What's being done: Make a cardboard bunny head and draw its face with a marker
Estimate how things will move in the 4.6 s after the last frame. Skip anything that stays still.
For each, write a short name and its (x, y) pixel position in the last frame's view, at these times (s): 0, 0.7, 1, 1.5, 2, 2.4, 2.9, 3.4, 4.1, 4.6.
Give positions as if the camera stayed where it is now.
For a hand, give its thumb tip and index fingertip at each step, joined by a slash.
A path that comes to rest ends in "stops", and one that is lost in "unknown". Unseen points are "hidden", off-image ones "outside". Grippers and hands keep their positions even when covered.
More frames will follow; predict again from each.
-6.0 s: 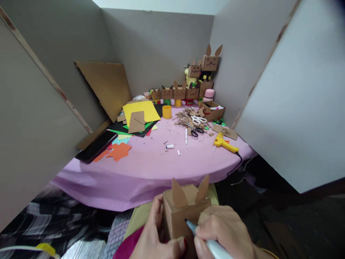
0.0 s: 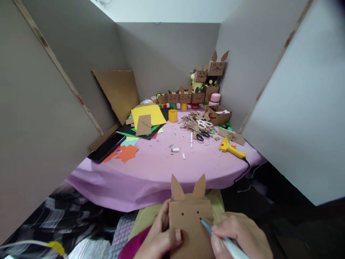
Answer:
thick white marker with blue end: (226, 242) (230, 241) (231, 241) (231, 241) (231, 241) (231, 242) (229, 240) (224, 243) (236, 245) (217, 246)
left hand: (181, 231)/(181, 194) (183, 229)/(177, 193) (185, 230)/(177, 193) (185, 231)/(176, 192) (187, 233)/(178, 192) (186, 234)/(177, 193) (186, 233)/(178, 194) (185, 233)/(177, 195) (185, 228)/(178, 194) (188, 230)/(182, 196)
right hand: (219, 232)/(215, 240) (220, 228)/(217, 234) (220, 227)/(217, 236) (221, 228)/(217, 236) (221, 227)/(218, 238) (220, 227)/(218, 237) (220, 226)/(217, 238) (220, 224)/(212, 237) (230, 231)/(227, 242) (208, 238)/(207, 245)

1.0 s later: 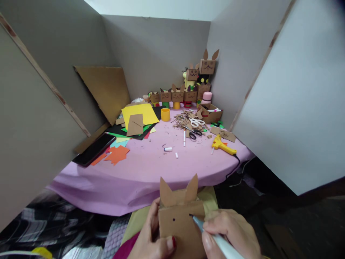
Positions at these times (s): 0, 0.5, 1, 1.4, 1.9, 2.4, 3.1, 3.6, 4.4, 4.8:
thick white marker with blue end: (220, 241) (220, 241) (220, 241) (220, 241) (218, 241) (213, 244) (224, 245) (206, 248) (204, 247) (204, 247)
right hand: (209, 228)/(206, 237) (210, 229)/(207, 237) (210, 228)/(208, 239) (209, 227)/(208, 238) (209, 227)/(207, 239) (209, 225)/(202, 238) (219, 231)/(216, 243) (197, 241)/(196, 247) (193, 240)/(193, 243) (193, 238)/(192, 243)

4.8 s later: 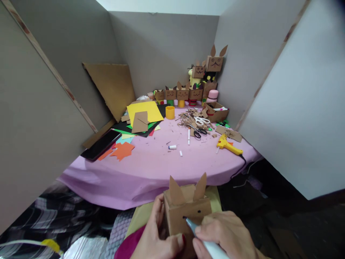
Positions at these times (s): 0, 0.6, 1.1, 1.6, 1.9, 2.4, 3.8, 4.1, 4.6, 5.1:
thick white marker with blue end: (210, 245) (209, 248) (207, 248) (214, 246) (210, 246) (209, 244) (215, 241) (216, 241) (230, 238) (227, 237)
right hand: (200, 236)/(198, 241) (198, 233)/(196, 244) (199, 231)/(196, 244) (205, 234)/(202, 242) (204, 236)/(198, 241) (201, 234)/(196, 239) (204, 231)/(201, 236) (201, 232)/(199, 234) (218, 226)/(215, 231) (216, 225)/(213, 231)

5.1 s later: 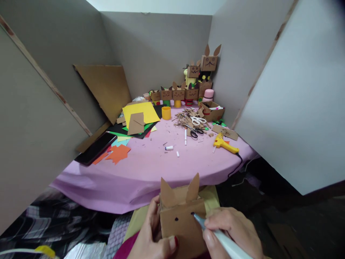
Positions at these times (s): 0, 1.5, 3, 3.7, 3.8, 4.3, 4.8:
cardboard bunny head: (183, 223) (184, 223) (177, 211) (173, 171) (172, 164) (167, 156) (170, 162)
thick white marker with blue end: (222, 239) (222, 239) (228, 227) (216, 183) (214, 177) (213, 182) (237, 208)
left hand: (179, 234)/(170, 193) (180, 234)/(169, 192) (167, 217)/(164, 185) (163, 176)/(163, 151) (163, 170)/(162, 145) (157, 165)/(153, 137) (159, 173)/(154, 141)
right hand: (210, 227)/(208, 233) (211, 228)/(208, 236) (207, 217)/(208, 214) (199, 164)/(194, 160) (198, 159)/(193, 157) (197, 163)/(196, 157) (207, 182)/(203, 164)

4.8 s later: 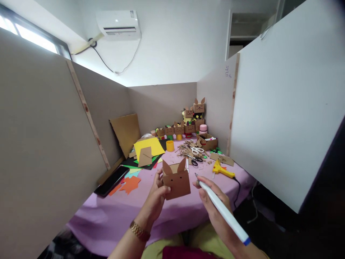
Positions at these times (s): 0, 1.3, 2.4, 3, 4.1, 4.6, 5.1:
cardboard bunny head: (176, 181) (179, 216) (180, 213) (177, 213) (178, 220) (185, 220) (189, 228)
thick white marker with blue end: (221, 207) (233, 245) (215, 203) (202, 183) (199, 181) stops
thin white marker with orange tip: (187, 163) (187, 163) (187, 163) (187, 163) (207, 158) (217, 194) (218, 217)
left hand: (170, 188)/(166, 166) (171, 216)/(163, 202) (173, 213)/(164, 203) (171, 211)/(163, 204) (169, 220)/(166, 209) (175, 219)/(170, 209) (177, 227)/(174, 210)
right hand: (200, 189)/(197, 180) (208, 229)/(206, 226) (204, 192)/(202, 185) (200, 177)/(200, 173) (211, 161)/(209, 159) (226, 190)/(223, 192) (219, 213)/(217, 215)

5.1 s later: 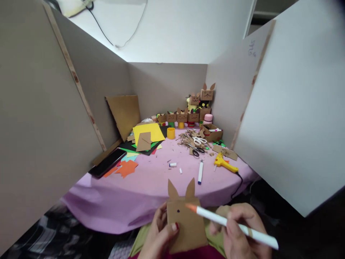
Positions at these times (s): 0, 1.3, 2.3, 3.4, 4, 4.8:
thin white marker with orange tip: (232, 226) (212, 252) (210, 249) (213, 248) (212, 247) (211, 251)
left hand: (173, 221)/(170, 200) (184, 240)/(175, 206) (187, 242)/(176, 205) (186, 239)/(176, 205) stops
right hand: (231, 218)/(226, 219) (198, 237)/(196, 248) (197, 236)/(195, 244) (200, 235)/(197, 243) (199, 236)/(196, 242) (195, 237)/(194, 246)

